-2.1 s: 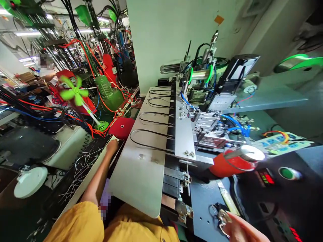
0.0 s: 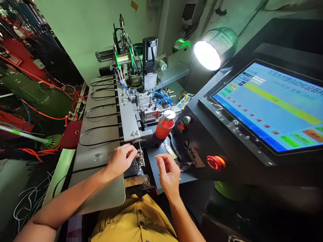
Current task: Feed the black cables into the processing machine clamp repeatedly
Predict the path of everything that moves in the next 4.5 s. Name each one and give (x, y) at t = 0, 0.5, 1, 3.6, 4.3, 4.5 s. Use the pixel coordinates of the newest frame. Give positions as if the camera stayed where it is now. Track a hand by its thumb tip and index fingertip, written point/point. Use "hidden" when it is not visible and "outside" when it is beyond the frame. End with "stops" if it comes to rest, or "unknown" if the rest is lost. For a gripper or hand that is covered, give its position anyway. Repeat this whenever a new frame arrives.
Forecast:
black cable: (59, 183) (59, 183) (59, 184) (82, 125) stops
black cable: hidden hidden hidden (67, 193) (84, 164) (86, 165)
left hand: (137, 151)/(136, 158) (138, 151)/(137, 158) (138, 152)/(138, 153) (119, 151)/(123, 152) (145, 164)/(145, 168) (146, 164)/(145, 169)
right hand: (158, 158)/(155, 161) (152, 155)/(152, 161) (144, 150)/(145, 157) (166, 164)/(161, 161) (151, 164)/(150, 171) (150, 166)/(148, 172)

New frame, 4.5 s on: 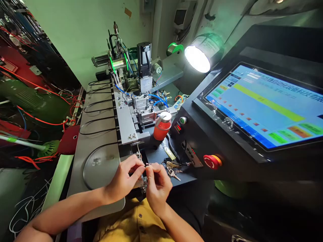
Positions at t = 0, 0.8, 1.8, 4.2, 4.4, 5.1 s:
black cable: (83, 171) (76, 168) (72, 166) (77, 146) stops
black cable: hidden hidden hidden (59, 194) (63, 184) (66, 191)
left hand: (144, 167)/(144, 172) (134, 154)/(134, 161) (134, 157)/(140, 155) (73, 134)/(80, 136) (129, 157)/(132, 160) (142, 166)/(141, 172)
right hand: (149, 168)/(147, 175) (154, 159)/(154, 165) (142, 151)/(144, 159) (161, 169)/(157, 162) (148, 168)/(145, 167) (148, 167)/(147, 173)

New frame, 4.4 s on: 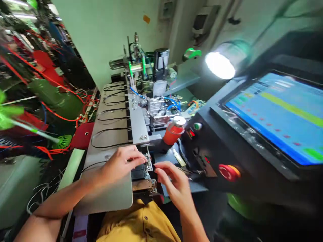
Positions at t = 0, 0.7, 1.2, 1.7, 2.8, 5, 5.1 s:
black cable: (82, 173) (84, 180) (72, 180) (69, 182) (84, 171) (95, 126) (95, 126)
left hand: (141, 157)/(143, 161) (152, 168)/(151, 174) (145, 157)/(144, 165) (144, 156)/(143, 163) (144, 160)/(150, 159) unknown
right hand: (159, 170)/(155, 169) (159, 170)/(158, 175) (167, 163)/(165, 170) (165, 162)/(164, 170) (153, 153)/(154, 162) (175, 175)/(169, 173) (172, 174)/(165, 170)

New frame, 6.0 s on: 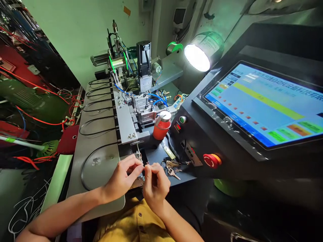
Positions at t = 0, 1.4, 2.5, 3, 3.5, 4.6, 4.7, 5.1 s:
black cable: (81, 172) (74, 166) (71, 165) (76, 145) stops
left hand: (143, 166)/(142, 173) (135, 155)/(136, 157) (131, 157)/(131, 160) (63, 150)/(68, 151) (71, 159)/(71, 163) (142, 166)/(142, 169) (143, 166)/(142, 170) (144, 165)/(141, 172)
right hand: (147, 168)/(145, 174) (141, 151)/(144, 158) (166, 161)/(160, 155) unknown

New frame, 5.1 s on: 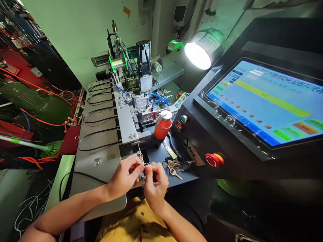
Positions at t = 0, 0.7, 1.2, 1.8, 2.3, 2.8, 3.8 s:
black cable: (62, 181) (55, 177) (55, 177) (56, 177) (55, 178) stops
left hand: (145, 165)/(142, 172) (136, 153)/(136, 161) stops
right hand: (148, 167)/(146, 174) (155, 157)/(155, 163) (146, 152)/(147, 159) (147, 160)/(141, 155) (145, 150)/(145, 158) (148, 159)/(141, 155) (142, 151)/(146, 158)

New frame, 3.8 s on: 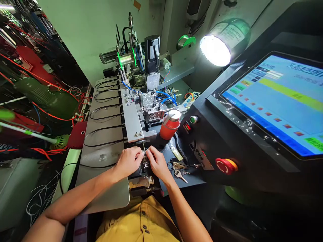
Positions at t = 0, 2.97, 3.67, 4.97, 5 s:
black cable: (61, 172) (87, 126) stops
right hand: (147, 150)/(150, 158) (172, 175)/(167, 170) (154, 165)/(154, 172) (155, 156)/(155, 164) (154, 155)/(154, 162)

